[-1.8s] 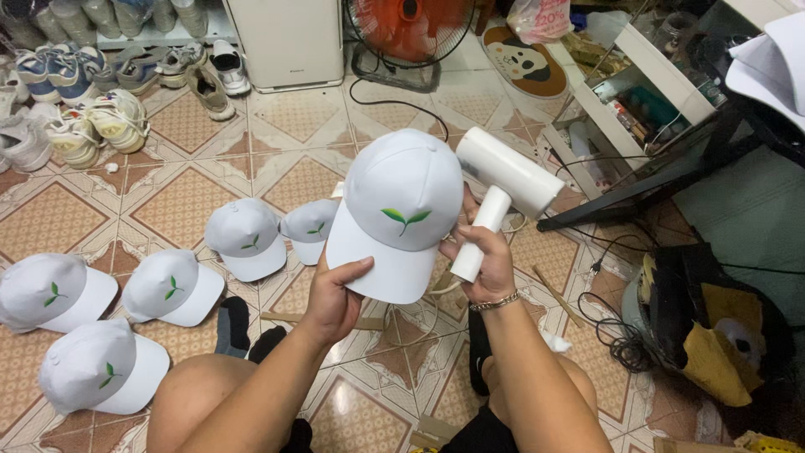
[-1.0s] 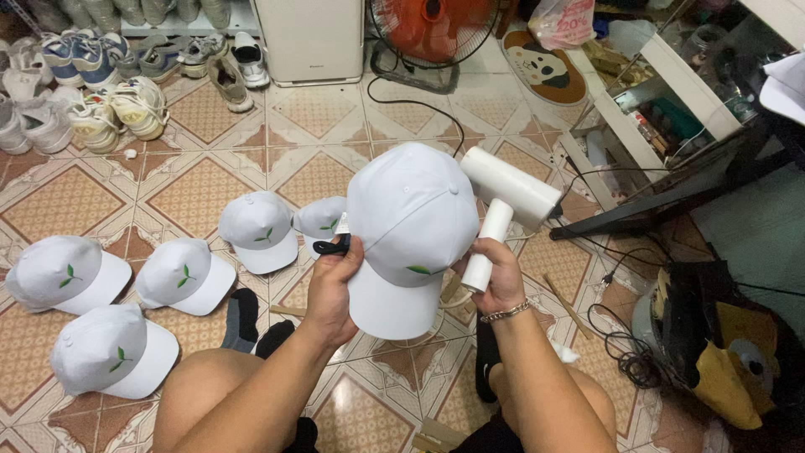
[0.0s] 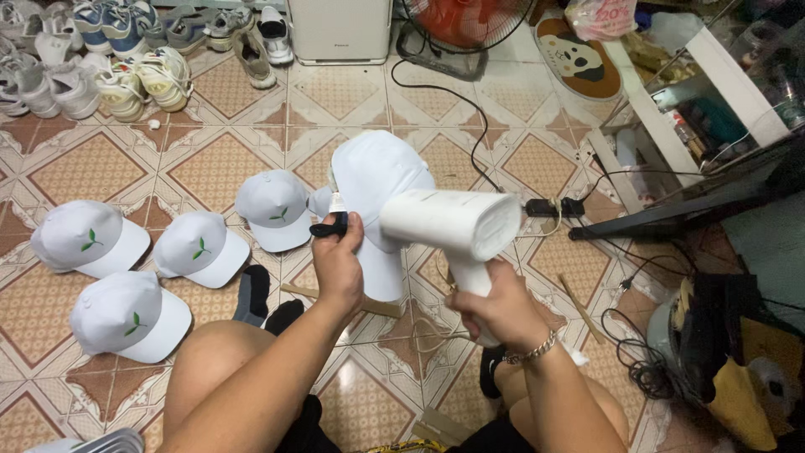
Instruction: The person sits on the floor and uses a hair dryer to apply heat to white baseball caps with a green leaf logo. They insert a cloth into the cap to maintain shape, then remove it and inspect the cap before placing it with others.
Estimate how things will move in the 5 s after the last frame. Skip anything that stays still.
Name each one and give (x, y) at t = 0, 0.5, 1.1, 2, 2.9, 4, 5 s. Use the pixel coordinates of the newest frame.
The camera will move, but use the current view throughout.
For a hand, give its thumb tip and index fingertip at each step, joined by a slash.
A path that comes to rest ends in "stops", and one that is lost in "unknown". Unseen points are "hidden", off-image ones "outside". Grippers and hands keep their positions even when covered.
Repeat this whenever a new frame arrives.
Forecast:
white baseball cap with green leaf logo, stuffed with cloth: (375, 201) (392, 187) (431, 214) (442, 256) (377, 208) (382, 216) (381, 207)
white hair dryer-style handheld steamer: (458, 239) (498, 211) (542, 192) (525, 199) (485, 226) (494, 229) (467, 241)
left hand: (356, 213)/(360, 214) (379, 221)/(376, 229) (382, 235)/(391, 217) (401, 251)/(420, 255) (361, 210)/(375, 207) (358, 211)/(374, 211) (368, 226)/(378, 236)
right hand: (454, 292)/(459, 273) (478, 277)/(483, 264) (509, 223)/(500, 210) (503, 234)/(485, 223) (468, 289)/(474, 271) (475, 292)/(484, 270) (463, 302)/(468, 279)

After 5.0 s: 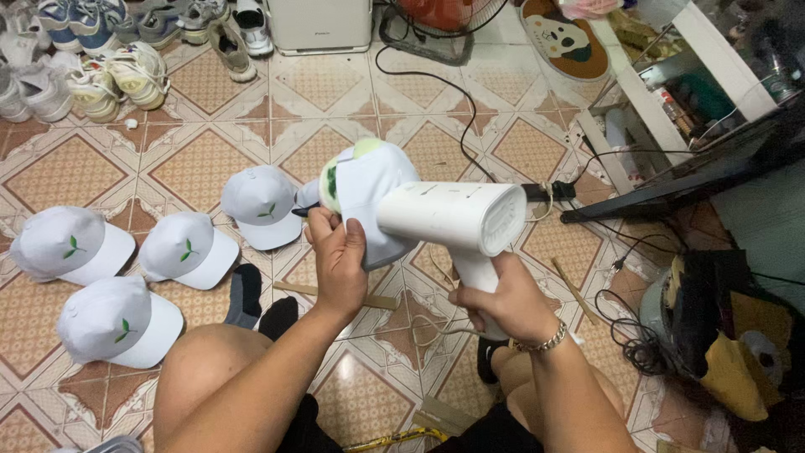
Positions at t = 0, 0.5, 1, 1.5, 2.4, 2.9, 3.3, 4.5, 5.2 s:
white baseball cap with green leaf logo, stuffed with cloth: (370, 201) (373, 204) (377, 205) (369, 204) (369, 207) (373, 209) (375, 209) (382, 216) (379, 214)
white hair dryer-style handheld steamer: (459, 232) (470, 217) (472, 215) (456, 228) (455, 229) (461, 221) (469, 215) (480, 214) (472, 217)
left hand: (357, 221)/(368, 231) (363, 225)/(368, 251) (366, 227)/(372, 248) (365, 226)/(371, 245) (365, 228)/(373, 249) stops
right hand: (457, 294)/(462, 271) (459, 284)/(464, 265) (458, 284)/(462, 264) (455, 293)/(457, 261) (461, 291)/(460, 267) (456, 286)/(458, 266) (462, 284)/(465, 267) stops

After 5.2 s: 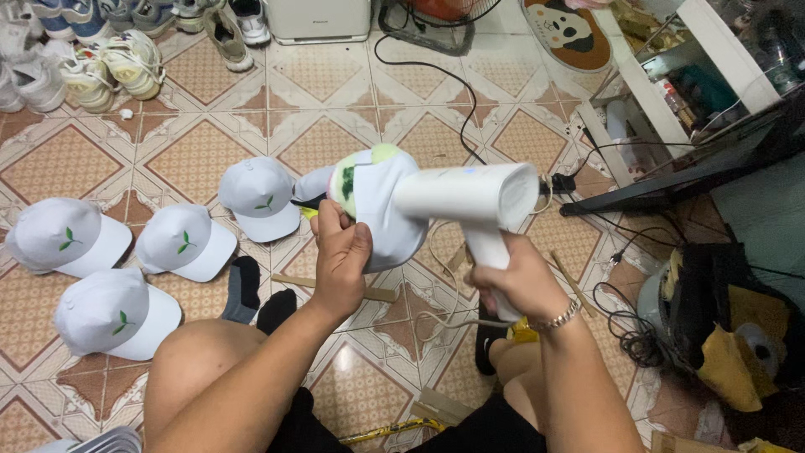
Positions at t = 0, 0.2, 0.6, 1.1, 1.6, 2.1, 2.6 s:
white baseball cap with green leaf logo, stuffed with cloth: (379, 208) (368, 200) (366, 199) (365, 198) (382, 207) (412, 233) (415, 255)
white hair dryer-style handheld steamer: (473, 211) (447, 221) (450, 222) (453, 219) (480, 206) (537, 180) (508, 189)
left hand: (367, 228)/(372, 244) (366, 227)/(371, 244) (370, 231)/(373, 249) (361, 231)/(373, 233) (362, 234)/(374, 246) (339, 218)/(374, 201) (349, 210)/(378, 209)
right hand: (468, 278)/(470, 258) (444, 286)/(449, 270) (442, 291)/(446, 276) (448, 286)/(452, 271) (464, 274)/(467, 259) (494, 223)/(499, 220) (493, 221)/(472, 205)

